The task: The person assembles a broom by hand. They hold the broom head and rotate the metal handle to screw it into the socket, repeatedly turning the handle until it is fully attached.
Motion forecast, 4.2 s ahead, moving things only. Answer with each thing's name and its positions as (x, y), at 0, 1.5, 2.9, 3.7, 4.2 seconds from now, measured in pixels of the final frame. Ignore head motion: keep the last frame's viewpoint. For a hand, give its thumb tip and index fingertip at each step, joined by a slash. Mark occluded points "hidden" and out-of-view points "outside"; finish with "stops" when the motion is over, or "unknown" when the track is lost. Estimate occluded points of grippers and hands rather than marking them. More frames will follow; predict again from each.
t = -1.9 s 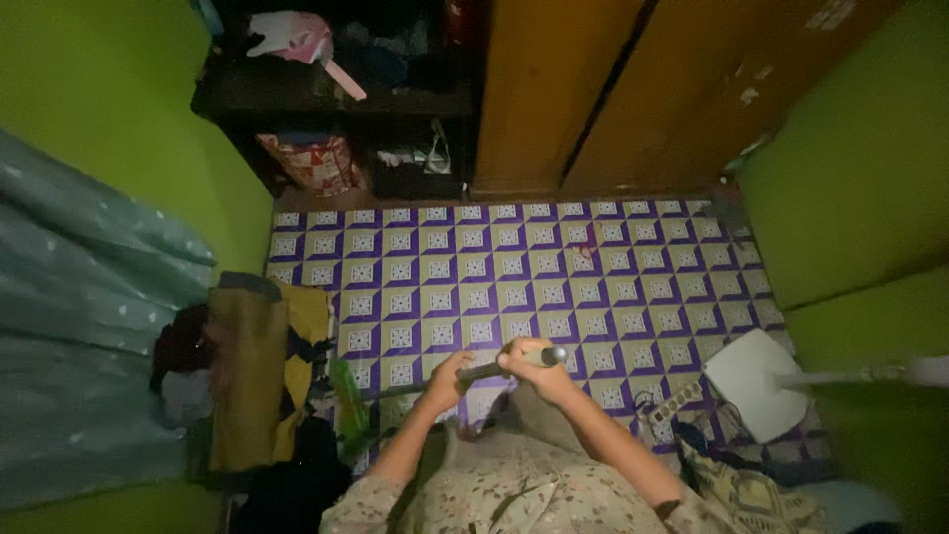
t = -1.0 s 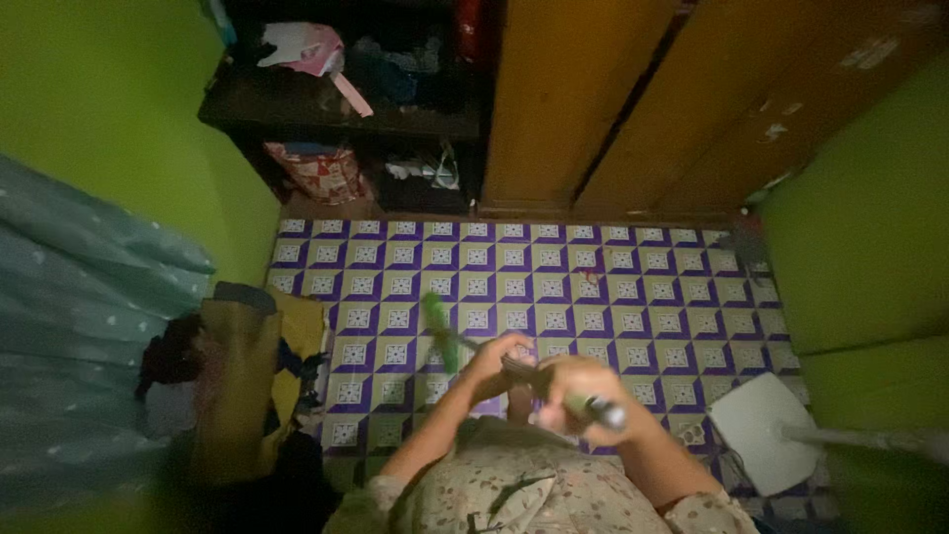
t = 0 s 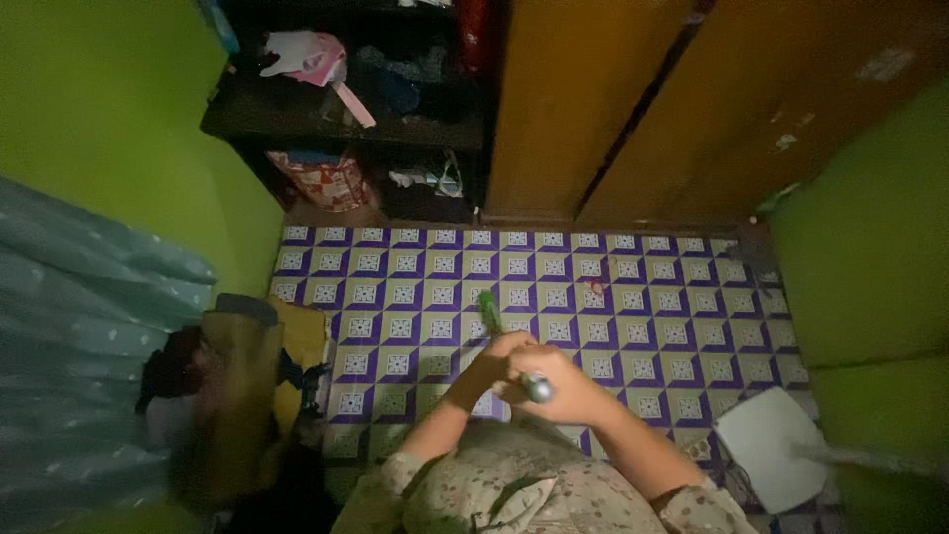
green broom with metal handle: (504, 347) (524, 290) (493, 264) (471, 212) (403, 218)
left hand: (540, 354)/(543, 354) (562, 300)/(558, 300) (507, 268)/(504, 244) (503, 252)/(501, 234) (442, 227)/(445, 225)
right hand: (499, 391)/(524, 388) (572, 319)/(592, 327) (559, 259)/(575, 268) (460, 228)/(465, 229) (465, 201)/(488, 214)

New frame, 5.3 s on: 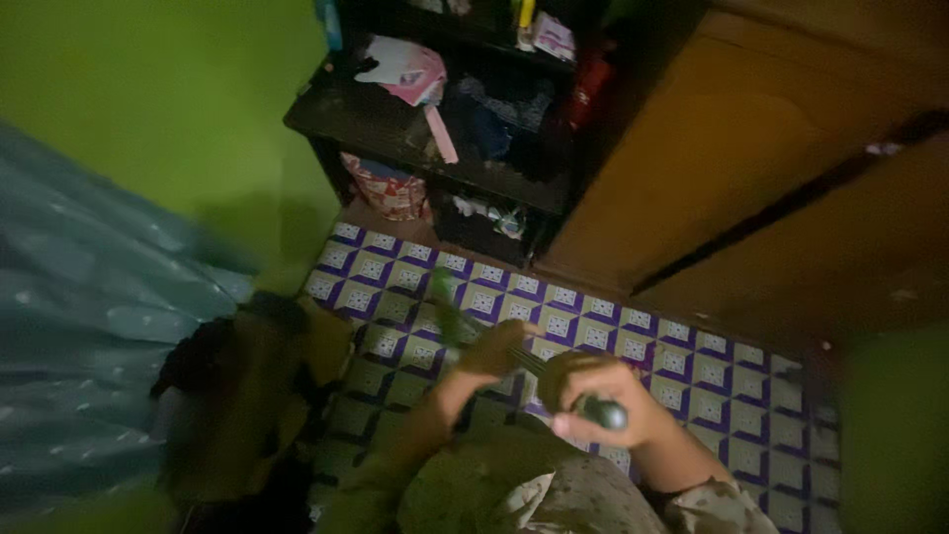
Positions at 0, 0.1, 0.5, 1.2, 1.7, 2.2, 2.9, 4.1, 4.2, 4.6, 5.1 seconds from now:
green broom with metal handle: (497, 343) (462, 324) (391, 317) (520, 329) (389, 308) (504, 304) (408, 267) (500, 295) (507, 303) (563, 331) (645, 389)
left hand: (522, 370)/(531, 344) (486, 343)/(491, 311) (447, 320)/(441, 310) (559, 341)/(561, 339) (442, 308)/(440, 292) (543, 315)/(542, 318) (441, 266)/(452, 253) (532, 318)/(541, 316) (541, 329)/(551, 325) (596, 354)/(603, 351) (666, 421)/(664, 419)
right hand: (556, 426)/(569, 425) (524, 378)/(549, 387) (440, 355)/(457, 359) (542, 381)/(552, 379) (433, 348)/(444, 352) (536, 304)/(561, 319) (457, 299)/(471, 307) (546, 343)/(563, 356) (561, 354)/(578, 365) (618, 376)/(631, 391) (665, 452)/(687, 467)

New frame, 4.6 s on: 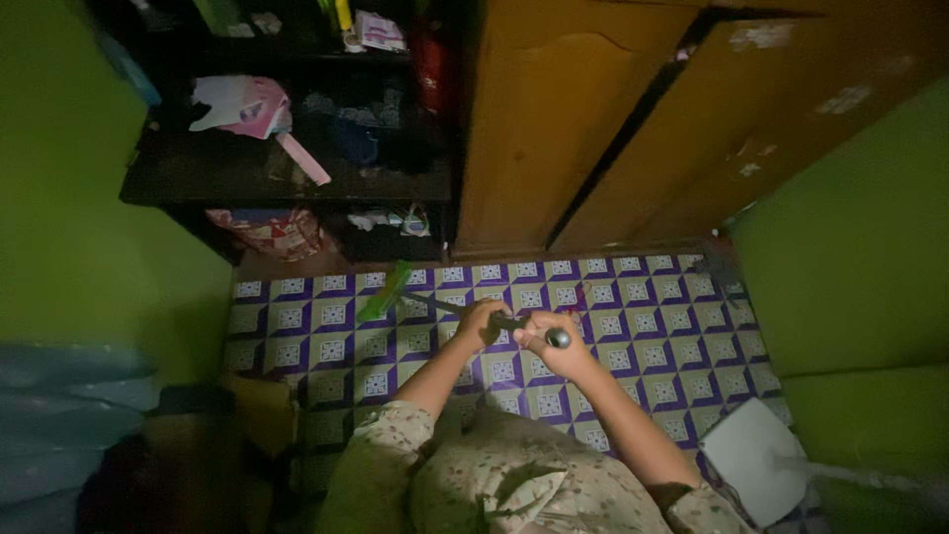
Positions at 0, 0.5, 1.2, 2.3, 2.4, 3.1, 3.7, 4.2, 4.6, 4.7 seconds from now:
green broom with metal handle: (460, 310) (547, 338) (465, 413) (541, 399) (496, 400) (575, 393) (602, 442) (601, 422) (631, 421) (616, 426)
left hand: (503, 319)/(509, 313) (582, 357)/(581, 355) (513, 386)/(511, 382) (564, 396)/(570, 384) (521, 393)/(523, 377) (609, 383)/(606, 390) (634, 419)/(639, 412) (629, 423)/(620, 411) (662, 424)/(662, 406) (633, 417)/(641, 407)
right hand: (517, 335)/(533, 345) (571, 392)/(594, 398) (557, 417)/(563, 422) (697, 442)/(696, 440) (604, 393)/(614, 404) (631, 412)/(658, 424) (742, 437)/(764, 447) (656, 495)/(691, 490) (713, 525)/(735, 517) (760, 510)/(776, 507)

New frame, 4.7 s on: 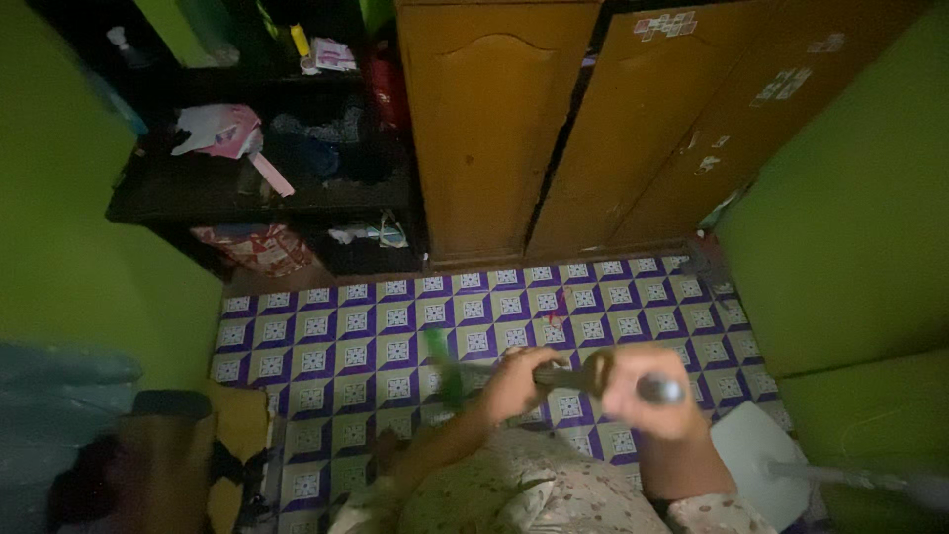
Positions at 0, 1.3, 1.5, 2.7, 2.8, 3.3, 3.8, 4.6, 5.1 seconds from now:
green broom with metal handle: (516, 374) (482, 359) (441, 386) (457, 315) (477, 304) (548, 292) (572, 313) (559, 356) (485, 410)
left hand: (552, 378)/(561, 368) (524, 369)/(525, 355) (484, 372)/(487, 367) (494, 323)/(499, 320) (515, 316)/(513, 313) (575, 317)/(578, 316) (590, 355)/(604, 348) (591, 385)/(594, 377) (532, 424)/(537, 401)
right hand: (604, 419)/(626, 420) (580, 351)/(592, 365) (514, 366)/(535, 376) (523, 326)/(537, 336) (539, 321)/(548, 330) (578, 324)/(591, 337) (649, 382)/(661, 397) (600, 385)/(626, 403) (639, 443)/(632, 439)

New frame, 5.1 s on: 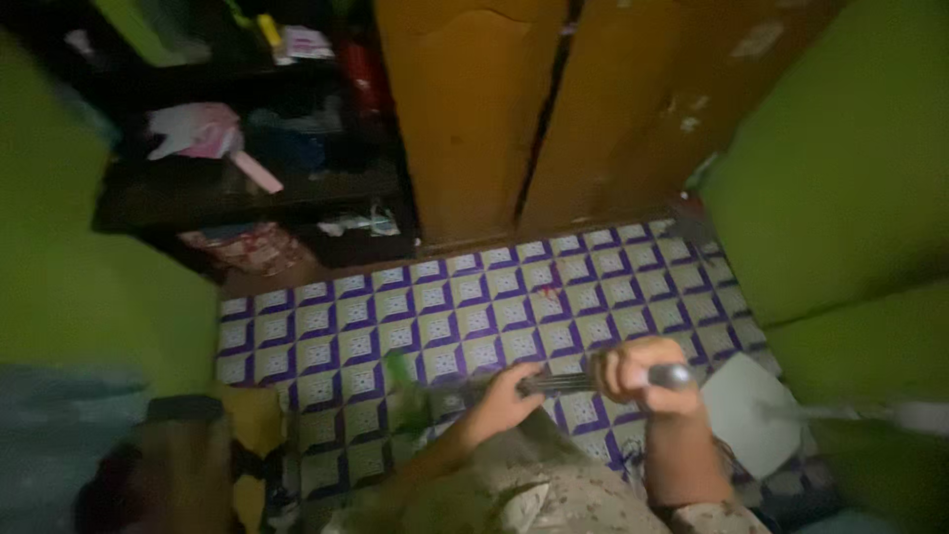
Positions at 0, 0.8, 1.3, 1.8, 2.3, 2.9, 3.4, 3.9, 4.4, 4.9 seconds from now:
green broom with metal handle: (497, 387) (472, 497) outside outside (655, 522) outside (688, 524) outside outside outside
left hand: (543, 397)/(545, 375) (509, 508)/(509, 465) outside/(506, 517) (517, 532)/(525, 508) (644, 488)/(650, 483) outside (687, 515)/(688, 499) outside outside/(700, 511) outside/(540, 525)
right hand: (645, 402)/(639, 400) outside outside outside outside outside outside outside outside outside

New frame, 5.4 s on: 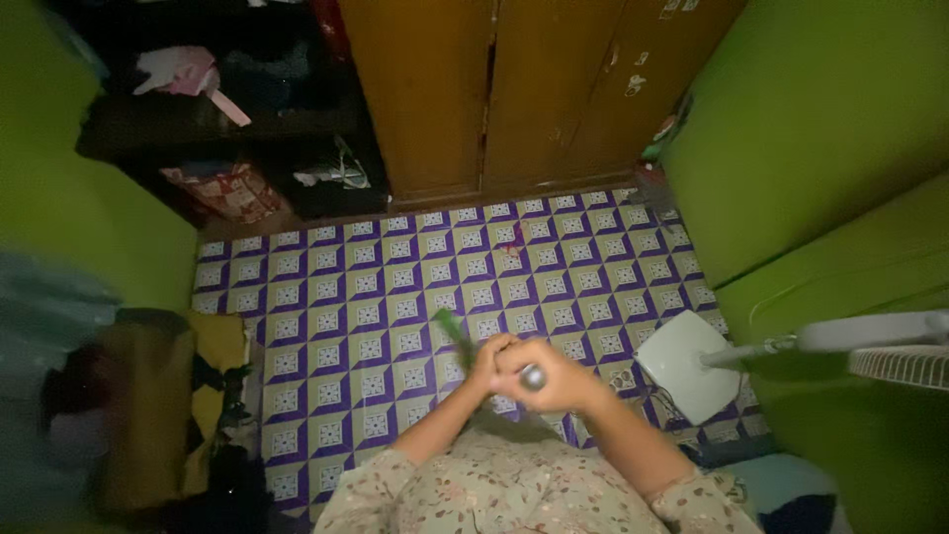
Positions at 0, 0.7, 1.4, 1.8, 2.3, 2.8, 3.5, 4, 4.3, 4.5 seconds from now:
green broom with metal handle: (486, 360) (420, 387) (403, 385) (404, 385) (422, 379) (443, 355) (421, 375) (471, 341) (436, 368) (406, 387)
left hand: (520, 364)/(518, 349) (455, 376)/(461, 366) (440, 378)/(445, 367) (444, 380)/(447, 368) (461, 373)/(466, 365) (483, 371)/(489, 360) (456, 366)/(467, 354) (513, 353)/(517, 339) (478, 368)/(482, 351) (445, 372)/(453, 359)
right hand: (495, 387)/(517, 393) (463, 359)/(484, 373) (438, 356)/(458, 367) (443, 365)/(456, 368) (451, 362)/(474, 370) (463, 409)/(493, 396) (465, 346)/(488, 354) (472, 390)/(505, 382) (521, 339)/(543, 351) (466, 347)/(485, 358)

